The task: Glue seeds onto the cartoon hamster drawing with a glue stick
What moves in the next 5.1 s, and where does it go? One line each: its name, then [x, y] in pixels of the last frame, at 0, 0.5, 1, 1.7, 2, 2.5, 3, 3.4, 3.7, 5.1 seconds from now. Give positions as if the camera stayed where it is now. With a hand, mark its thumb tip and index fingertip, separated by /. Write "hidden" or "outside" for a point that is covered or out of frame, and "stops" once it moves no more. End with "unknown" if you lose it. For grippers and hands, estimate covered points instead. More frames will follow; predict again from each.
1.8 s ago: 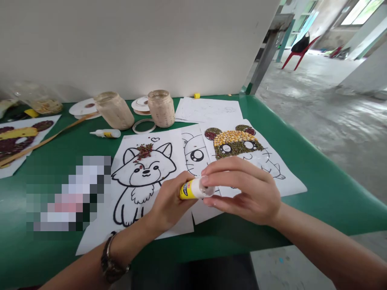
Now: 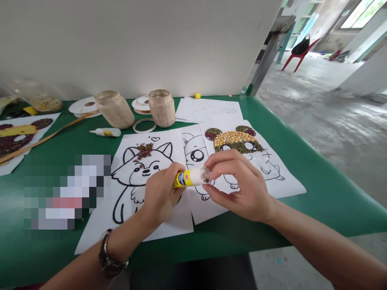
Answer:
yellow and white glue stick: [191, 177] [190, 175] [190, 172] [193, 170] [192, 166] [189, 168] [193, 171] [194, 172] [195, 172] [197, 177]
small dark seed: [203, 176] [204, 170] [205, 168] hidden hidden hidden hidden hidden hidden hidden
left hand: [184, 178]/[183, 177] [185, 179]/[184, 177] [183, 177]/[183, 174] [179, 174]/[182, 169] [182, 173]/[181, 168] [190, 175]/[186, 178] [190, 177]/[187, 178] [190, 178]/[188, 177] [190, 179]/[187, 179] [207, 200]/[208, 201]
right hand: [207, 184]/[209, 184] [207, 179]/[207, 178] [208, 173]/[205, 173] [209, 175]/[210, 175] [218, 166]/[215, 165] [230, 156]/[229, 158] [224, 158]/[224, 161] [224, 158]/[224, 162] [224, 160]/[225, 164] [193, 177]/[188, 141]

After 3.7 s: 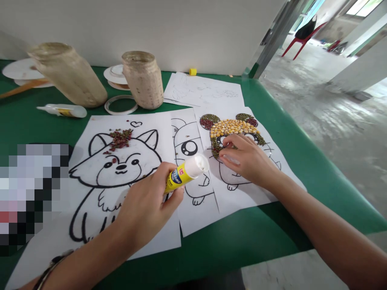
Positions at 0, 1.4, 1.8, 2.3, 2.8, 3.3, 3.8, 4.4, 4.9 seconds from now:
yellow and white glue stick: [185, 173] [188, 189] [201, 200] [202, 188] [199, 197] [184, 198] [186, 191] [182, 191] [184, 186]
left hand: [179, 183]/[175, 183] [201, 217]/[202, 218] [204, 226]/[207, 218] [203, 208]/[206, 190] [208, 226]/[207, 207] [209, 216]/[195, 215] [202, 206]/[194, 208] [200, 206]/[194, 209] [199, 202]/[193, 205]
right hand: [222, 155]/[222, 160] [181, 197]/[176, 133] [190, 202]/[188, 126] [201, 192]/[207, 133] [198, 209]/[204, 138] [204, 197]/[190, 188] [207, 186]/[199, 187] [238, 145]/[240, 143] [229, 157]/[228, 158]

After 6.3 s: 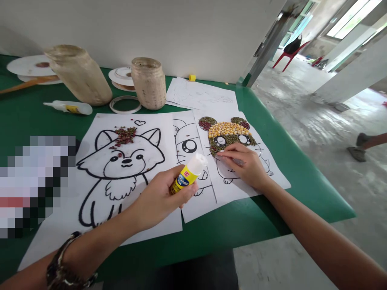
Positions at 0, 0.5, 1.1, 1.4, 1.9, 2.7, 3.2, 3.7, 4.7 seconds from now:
yellow and white glue stick: [187, 175] [188, 175] [188, 174] [188, 175] [189, 175] [200, 207] [203, 222] [204, 220] [206, 219]
left hand: [199, 183]/[195, 190] [198, 184]/[193, 189] [199, 182]/[193, 189] [199, 182]/[193, 189] [199, 184]/[192, 190] [206, 228]/[199, 222] [205, 248]/[192, 238] [204, 243]/[196, 237] [203, 240]/[197, 234]
right hand: [223, 157]/[216, 157] [224, 162]/[214, 159] [226, 167]/[217, 164] [231, 162]/[223, 158] [228, 164]/[220, 159] [223, 142]/[233, 159] [175, 151]/[174, 141] [226, 148]/[230, 142] [217, 156]/[218, 153]

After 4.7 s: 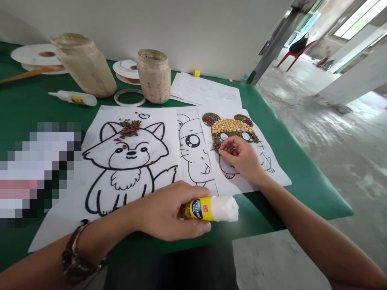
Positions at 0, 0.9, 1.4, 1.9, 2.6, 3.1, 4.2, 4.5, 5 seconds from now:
yellow and white glue stick: [210, 209] [209, 209] [210, 209] [210, 210] [207, 209] [207, 200] [207, 207] [207, 206] [197, 190]
left hand: [207, 229]/[202, 223] [207, 228]/[200, 222] [207, 229]/[198, 222] [206, 230]/[199, 224] [206, 229]/[196, 221] [211, 221]/[203, 217] [208, 227]/[201, 221] [209, 227]/[202, 220] [215, 213]/[199, 200]
right hand: [220, 151]/[222, 149] [220, 150]/[221, 146] [219, 151]/[221, 146] [221, 150]/[221, 145] [207, 157]/[204, 157] [208, 155]/[205, 157] [208, 152]/[203, 153] [189, 145]/[186, 145] [186, 143]/[185, 146]

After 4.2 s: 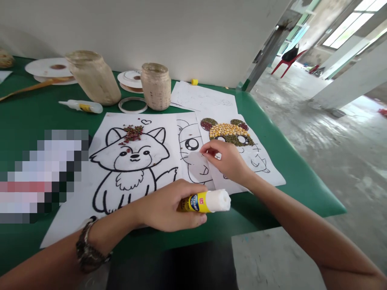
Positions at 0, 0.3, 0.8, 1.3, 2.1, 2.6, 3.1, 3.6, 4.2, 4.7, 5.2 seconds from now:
yellow and white glue stick: [206, 202] [205, 201] [196, 186] [192, 178] [189, 177] [187, 175] [183, 170] [183, 170] [185, 173] stops
small dark seed: hidden hidden hidden hidden hidden hidden [195, 171] [212, 156] hidden hidden hidden
left hand: [206, 220]/[200, 215] [207, 219]/[201, 214] [212, 205]/[198, 195] [207, 190]/[198, 190] [207, 186]/[195, 189] [201, 181]/[192, 185] [197, 174]/[190, 179] [200, 176]/[188, 180] [201, 178]/[188, 184] [201, 180]/[189, 185] [202, 181]/[191, 185]
right hand: [206, 153]/[201, 155] [189, 148]/[185, 148] [186, 146]/[184, 149] [205, 158]/[205, 158] [206, 169]/[194, 166] [203, 171]/[194, 167] [203, 172]/[194, 171] [215, 157]/[213, 155] [220, 152]/[219, 154] [219, 151]/[220, 153] [224, 145]/[225, 148]

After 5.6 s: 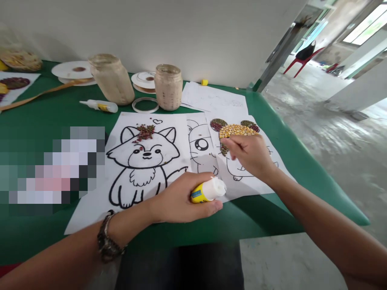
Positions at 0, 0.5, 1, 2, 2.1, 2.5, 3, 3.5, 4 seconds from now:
yellow and white glue stick: [207, 192] [212, 212] [211, 207] [210, 182] [209, 181] [207, 177] [203, 175] [204, 177] [204, 177]
small dark seed: hidden hidden hidden hidden hidden [222, 170] [214, 166] hidden hidden
left hand: [220, 204]/[207, 202] [222, 233]/[209, 222] [220, 226]/[207, 216] [229, 195]/[216, 190] [228, 194]/[217, 187] [226, 188]/[213, 184] [221, 185]/[205, 179] [221, 186]/[204, 182] [220, 187]/[202, 182]
right hand: [220, 141]/[235, 156] [152, 149]/[164, 156] [167, 167]/[167, 167] [223, 168]/[217, 171] [223, 170]/[215, 172] [227, 168]/[220, 171] [220, 174]/[212, 169] [215, 178]/[210, 173] [216, 177]/[212, 173]

